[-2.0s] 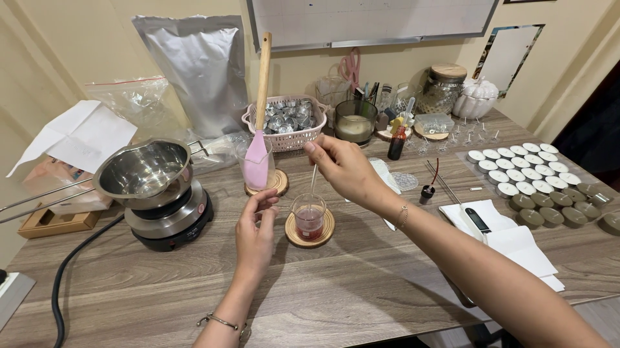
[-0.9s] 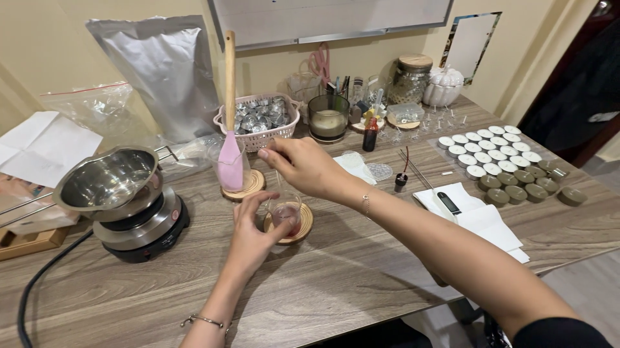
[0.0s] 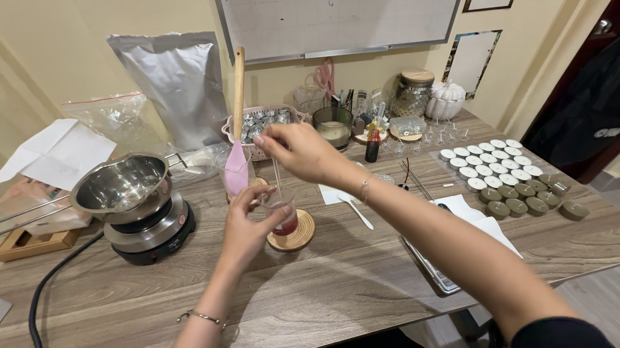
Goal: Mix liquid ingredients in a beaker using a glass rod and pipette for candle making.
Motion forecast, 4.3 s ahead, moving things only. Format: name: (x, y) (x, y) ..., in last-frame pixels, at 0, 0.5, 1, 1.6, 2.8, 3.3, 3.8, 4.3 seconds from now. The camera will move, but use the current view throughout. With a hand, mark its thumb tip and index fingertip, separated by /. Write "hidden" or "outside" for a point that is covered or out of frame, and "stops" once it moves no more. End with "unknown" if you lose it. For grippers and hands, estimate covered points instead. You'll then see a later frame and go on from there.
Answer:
small glass beaker of red liquid: (281, 215) (278, 161) (273, 140) (269, 128) (241, 61) (261, 160) (288, 206) (291, 215)
glass stirring rod: (276, 174) (278, 91) (268, 50) (268, 31) outside (272, 43) (299, 133) (294, 152)
left hand: (286, 210)/(271, 190) (280, 145)/(272, 137) (275, 117)/(271, 110) (268, 99)/(270, 101) (245, 25)/(237, 28) (273, 153)/(257, 126) (298, 209)/(280, 185) (302, 222)/(282, 198)
right hand: (258, 139)/(268, 150) (260, 14)/(274, 54) outside/(266, 13) outside outside outside (307, 59)/(307, 91) (296, 103)/(300, 126)

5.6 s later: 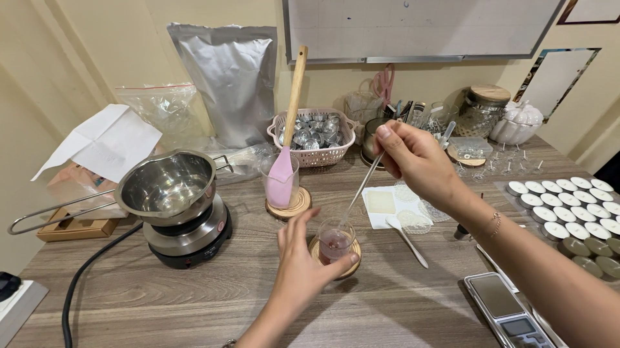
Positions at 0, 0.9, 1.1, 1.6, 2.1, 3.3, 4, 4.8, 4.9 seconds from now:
glass stirring rod: (365, 182) (362, 188) (361, 189) (365, 190) (368, 188) (377, 190) (372, 193) stops
left hand: (355, 259)/(316, 209) (298, 233)/(297, 216) (299, 234)/(297, 217) (289, 231)/(296, 217) (290, 231)/(295, 218) (272, 233)/(264, 214) (275, 231)/(267, 216) stops
right hand: (382, 130)/(378, 156) (368, 144)/(370, 166) (378, 139)/(373, 161) (386, 134)/(383, 157) (389, 132)/(386, 156) (408, 135)/(402, 157) (408, 136)/(400, 157) (394, 145)/(390, 168) (399, 141)/(393, 164)

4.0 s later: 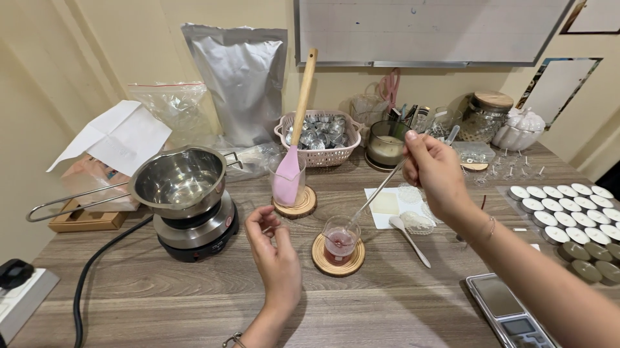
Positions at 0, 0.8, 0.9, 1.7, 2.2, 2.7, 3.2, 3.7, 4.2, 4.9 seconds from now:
glass stirring rod: (378, 189) (374, 191) (375, 190) (299, 144) (309, 152) stops
clear tealight cup with wick: hidden hidden hidden hidden hidden (493, 181) (493, 166) (317, 330) (295, 297) (304, 262)
left hand: (282, 225)/(275, 210) (286, 224)/(276, 209) (285, 224)/(276, 209) (287, 224)/(280, 210) (283, 228)/(269, 211) (272, 220)/(262, 208) (283, 224)/(273, 207) outside/(317, 300) (309, 317)/(292, 276) (317, 278)/(304, 245)
right hand: (413, 134)/(406, 155) (400, 143)/(396, 165) (406, 139)/(399, 162) (311, 97)/(313, 117) (318, 125)/(339, 112) (493, 182)/(491, 174) (496, 158)/(496, 155) (341, 343)/(335, 331) (356, 290)/(357, 272) (356, 265)/(354, 223)

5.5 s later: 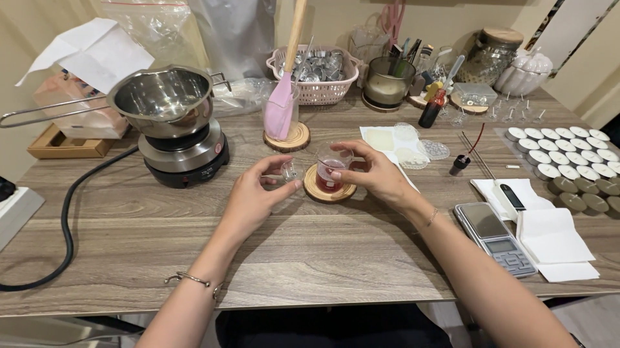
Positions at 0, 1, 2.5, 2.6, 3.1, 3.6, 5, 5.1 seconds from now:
small glass beaker of red liquid: (331, 170) (363, 165) (372, 167) (372, 170) (368, 174) (361, 175) (358, 169) (359, 170)
clear tealight cup with wick: (290, 174) (320, 184) stops
left hand: (300, 184)/(290, 159) (328, 199)/(320, 170) (325, 194)/(316, 165) (321, 193)/(315, 165) (307, 183)/(308, 159) (306, 182)/(307, 160) (297, 171)/(300, 155) (297, 171)/(300, 155)
right hand: (334, 176)/(332, 148) (361, 167)/(362, 143) (372, 162)/(369, 147) (368, 169)/(367, 151) (361, 180)/(362, 157) (354, 185)/(357, 158) (352, 187)/(350, 156) (352, 187)/(350, 157)

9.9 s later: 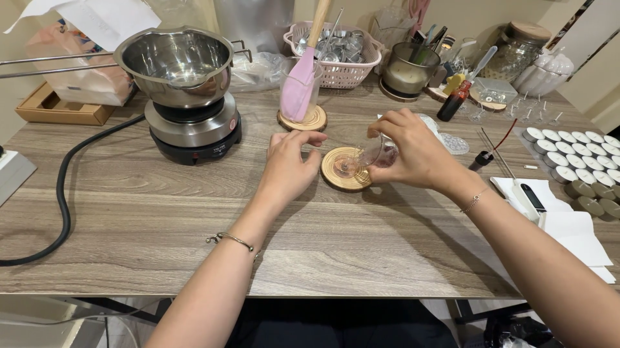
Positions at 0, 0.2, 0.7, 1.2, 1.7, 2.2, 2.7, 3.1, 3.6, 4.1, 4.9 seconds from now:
small glass beaker of red liquid: (377, 153) (377, 153) (377, 153) (377, 150) (376, 145) (376, 147) (377, 151) (378, 152) (384, 147) (384, 140) (396, 137)
left hand: (315, 152)/(322, 139) (316, 152)/(323, 139) (316, 153)/(323, 139) (316, 153)/(323, 139) (315, 153)/(322, 140) (317, 153)/(323, 139) (316, 153)/(322, 139) (317, 153)/(322, 140) (318, 153)/(324, 141) (345, 181)/(335, 146) (335, 182)/(334, 143)
right hand: (372, 172)/(374, 137) (371, 172)/(374, 137) (370, 171)/(374, 137) (373, 168)/(376, 137) (376, 162)/(376, 133) (375, 163)/(377, 137) (373, 167)/(374, 137) (372, 169)/(374, 139) (379, 154)/(383, 131) (386, 137)/(386, 116) (401, 134)/(397, 117)

